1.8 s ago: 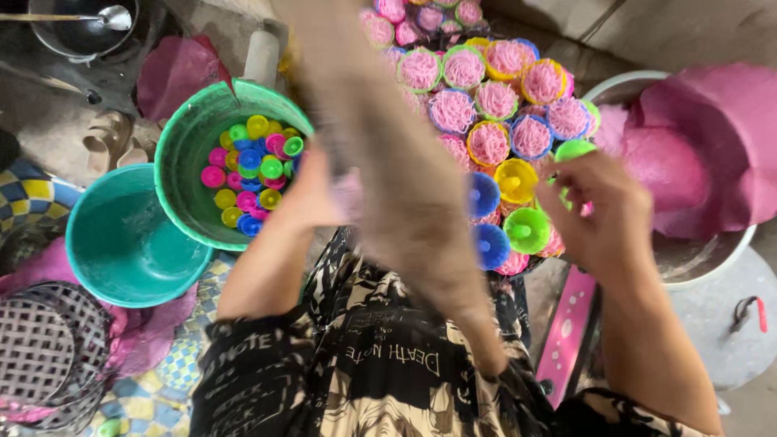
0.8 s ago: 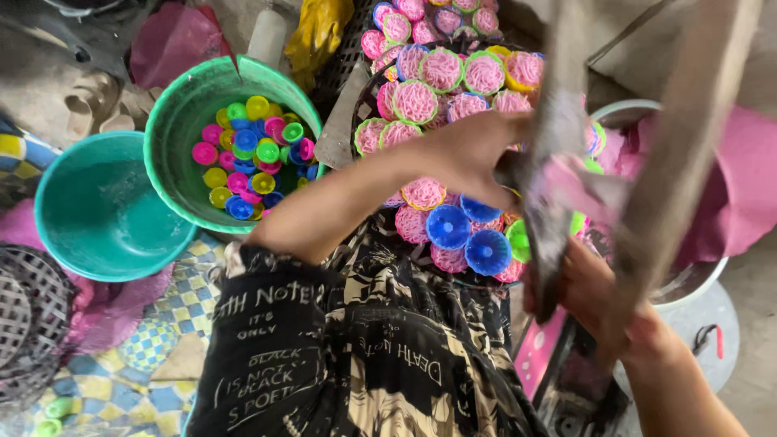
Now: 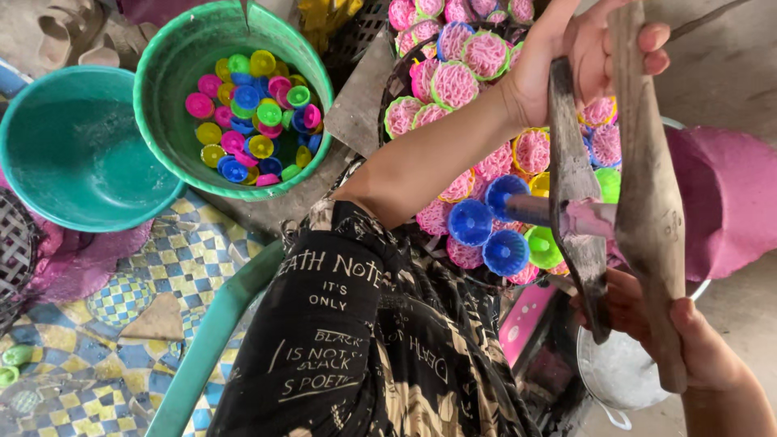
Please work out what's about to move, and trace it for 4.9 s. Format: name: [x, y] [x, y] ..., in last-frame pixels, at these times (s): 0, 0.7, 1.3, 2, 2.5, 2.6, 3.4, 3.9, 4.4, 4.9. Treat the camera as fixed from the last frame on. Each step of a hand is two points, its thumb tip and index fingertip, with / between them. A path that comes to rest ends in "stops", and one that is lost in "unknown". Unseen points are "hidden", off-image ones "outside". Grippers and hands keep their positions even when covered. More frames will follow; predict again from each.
wooden press handle with white plunger: [647, 206] [630, 213] [609, 213] [617, 215] [564, 206] [564, 197] [557, 229] [524, 201] [710, 249] outside
dark wooden press handle with metal barrel: [573, 212] [572, 214] [563, 214] [562, 233] [520, 211] [522, 207] [520, 229] [484, 201] [682, 255] [676, 327]
left hand: outside/[646, 9] outside/[613, 21] outside/[600, 24] [576, 5]/[609, 50] [487, 2]/[507, 46] outside/[512, 35] [475, 16]/[526, 57] outside/[535, 24] [666, 244]/[690, 224] [600, 301]/[626, 302]
right hand: [690, 301]/[602, 277] [666, 311]/[612, 295] [636, 304]/[604, 283] [659, 308]/[578, 294] [612, 269]/[568, 288] [613, 264]/[573, 283] [595, 291]/[573, 293] [545, 276]/[527, 257] [724, 252]/[705, 239] [741, 360]/outside

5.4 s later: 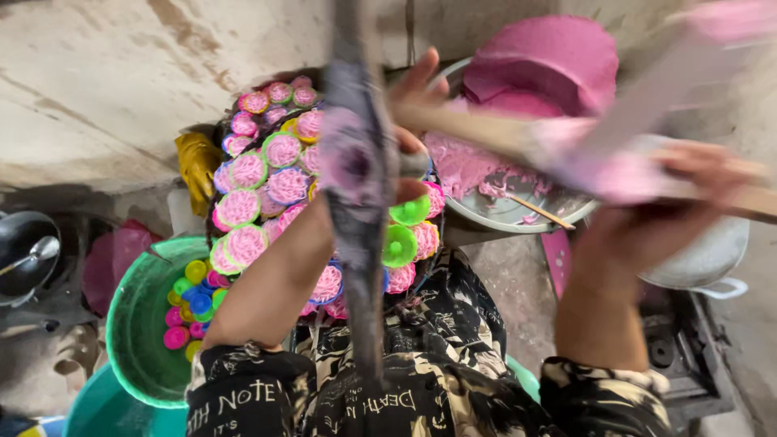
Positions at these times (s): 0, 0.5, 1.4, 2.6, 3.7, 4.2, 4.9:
wooden press handle with white plunger: [601, 164] [467, 119] [448, 120] [485, 226] [480, 207] [481, 210] [517, 208]
dark wooden press handle with metal barrel: [356, 164] [288, 111] [277, 107] [521, 147] [486, 113] [512, 127] [511, 114]
wooden dough spatula: [534, 209] [511, 203] hidden [705, 120] [747, 97] [669, 99] [554, 137]
left hand: [422, 191]/[423, 141] [363, 123]/[345, 94] [348, 122]/[329, 93] [512, 152]/[506, 136] [470, 121]/[467, 107] [508, 129]/[493, 114] [503, 117]/[496, 106]
right hand: [726, 177]/[697, 142] [535, 209]/[523, 207] [491, 211]/[484, 208] [615, 134]/[589, 115] [664, 97]/[687, 83] [577, 123]/[597, 109] [566, 156]/[561, 151]

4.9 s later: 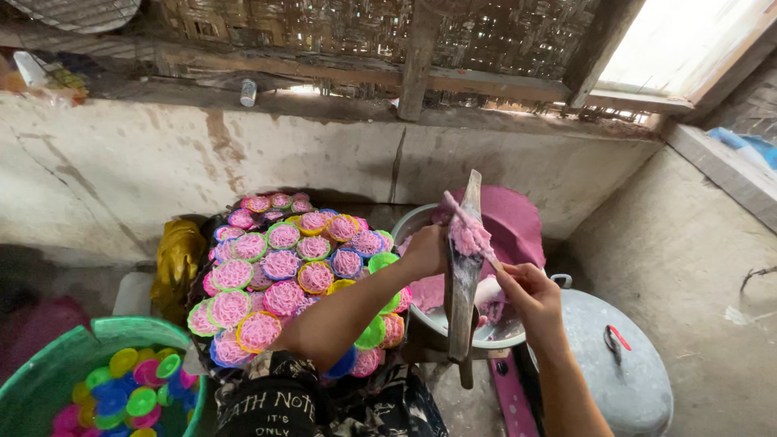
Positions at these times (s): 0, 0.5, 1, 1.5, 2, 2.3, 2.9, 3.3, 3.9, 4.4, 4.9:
wooden press handle with white plunger: [469, 328] [448, 331] [440, 330] [438, 316] [442, 327] [427, 312] [455, 246] [454, 227] [385, 281] [433, 257] [400, 237]
dark wooden press handle with metal barrel: [465, 249] [445, 247] [431, 234] [432, 234] [419, 232] [381, 194] [399, 213] [448, 272] [193, 189] [291, 276] [346, 273]
wooden dough spatula: [495, 265] [513, 287] [491, 303] [510, 299] [515, 274] [485, 306] [500, 307] [487, 306] hidden hidden hidden
left hand: [459, 250]/[454, 242] [442, 245]/[437, 233] [433, 242]/[432, 232] [434, 245]/[442, 232] [435, 271]/[441, 254] [388, 227]/[396, 216] [411, 196]/[420, 190] [439, 257]/[438, 248] [275, 217]/[267, 192] [305, 296]/[319, 244] [332, 302]/[341, 278]
right hand: [505, 283]/[502, 280] [508, 294]/[523, 284] [497, 309]/[508, 299] [519, 308]/[523, 298] [523, 296]/[526, 286] [490, 313]/[496, 307] [511, 320]/[506, 316] [490, 313]/[487, 312] [499, 295]/[433, 287] [443, 301]/[433, 214] [387, 333]/[404, 251]

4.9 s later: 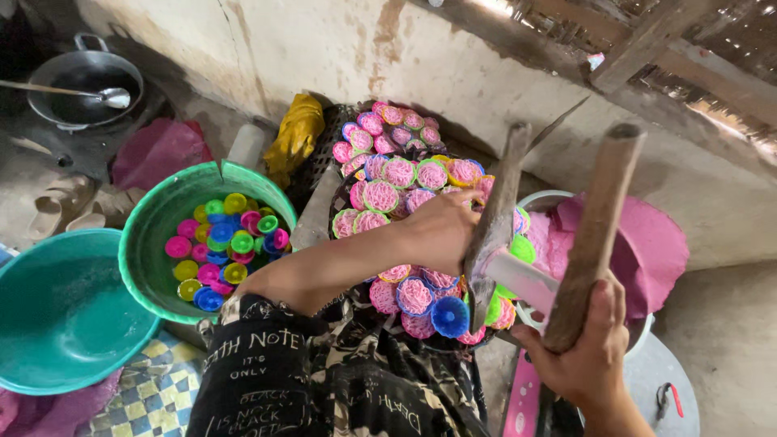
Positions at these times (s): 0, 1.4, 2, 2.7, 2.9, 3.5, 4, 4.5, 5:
wooden press handle with white plunger: [589, 261] [575, 264] [569, 267] [578, 264] [632, 239] [586, 254] [587, 255] [575, 255] [562, 250]
dark wooden press handle with metal barrel: [490, 249] [526, 274] [529, 277] [541, 274] [587, 256] [552, 260] [556, 265] [547, 261] [534, 252]
left hand: [466, 268]/[483, 250] [486, 126]/[542, 132] [479, 127]/[522, 144] [489, 110]/[550, 123] [551, 84]/[621, 97] [497, 122]/[548, 128] [497, 129]/[547, 142] [494, 128]/[536, 144] [497, 107]/[545, 121]
right hand: [517, 327]/[603, 288] [624, 324]/[559, 323] [617, 331]/[582, 341] [638, 346]/[579, 343] [691, 338]/[616, 317] [629, 303]/[605, 335] [632, 308]/[621, 336] [614, 305]/[604, 326] [583, 315]/[564, 320]

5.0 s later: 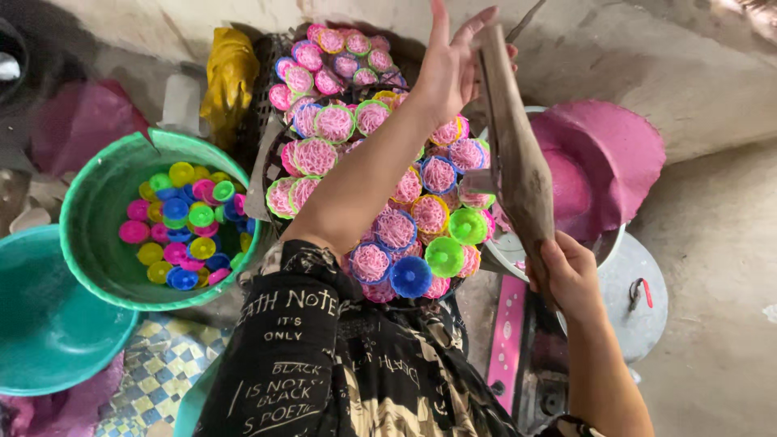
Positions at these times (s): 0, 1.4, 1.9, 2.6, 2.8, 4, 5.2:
wooden press handle with white plunger: [524, 176] [620, 300] [336, 194] [357, 175] [350, 183] [564, 177] [518, 243]
dark wooden press handle with metal barrel: [495, 182] [383, 250] [200, 214] [239, 163] [230, 170] [545, 222] [568, 214]
wooden dough spatula: hidden hidden [525, 245] [539, 177] [522, 176] [671, 256] [710, 254]
left hand: [437, 11]/[498, 19] [429, 253]/[435, 241] [270, 215]/[247, 215] [261, 187]/[261, 173] [257, 195]/[255, 178] [554, 214]/[564, 197] [560, 212]/[561, 197]
right hand: [549, 241]/[531, 246] [713, 382]/[712, 361] [511, 240]/[526, 237] [536, 174]/[532, 176] [520, 172]/[516, 169] [708, 284]/[698, 261] [674, 263]/[688, 252]

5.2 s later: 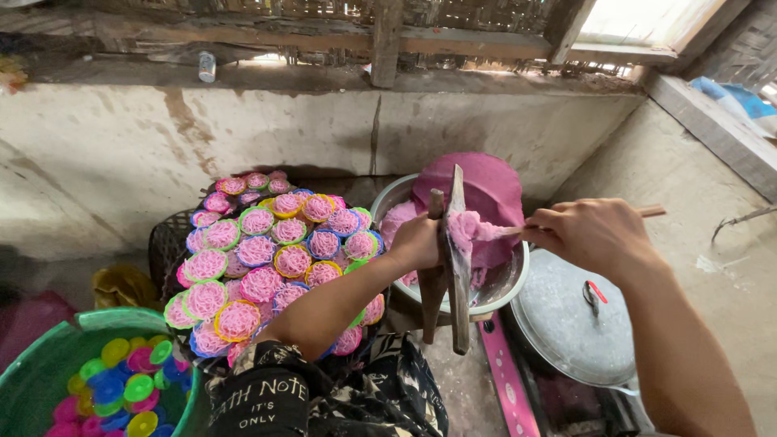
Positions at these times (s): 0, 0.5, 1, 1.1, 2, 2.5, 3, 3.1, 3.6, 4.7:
wooden press handle with white plunger: [431, 285] [438, 279] [461, 271] [467, 277] [433, 277] [391, 249] [404, 243] [406, 228] [310, 220] [26, 408]
dark wooden press handle with metal barrel: [456, 243] [431, 218] [444, 217] [457, 229] [427, 217] [345, 175] [284, 226] [281, 247] [286, 257] [114, 374]
wooden dough spatula: [559, 223] [589, 212] [526, 239] [526, 241] [508, 251] [508, 248] hidden hidden hidden [445, 283]
left hand: [449, 244]/[445, 232] [433, 219]/[430, 213] [444, 217]/[440, 209] [451, 221]/[448, 212] [428, 210]/[434, 208] [376, 203]/[380, 187] [308, 244]/[311, 190] [294, 257]/[296, 207] [281, 275]/[273, 261] [138, 357]/[157, 328]
right hand: [529, 239]/[538, 228] [562, 214]/[571, 203] [528, 251]/[539, 243] [518, 246]/[533, 240] [504, 263]/[514, 256] [509, 258]/[512, 245] [426, 263]/[393, 256] [417, 253]/[391, 239] [323, 299]/[314, 223] [383, 292]/[399, 299]

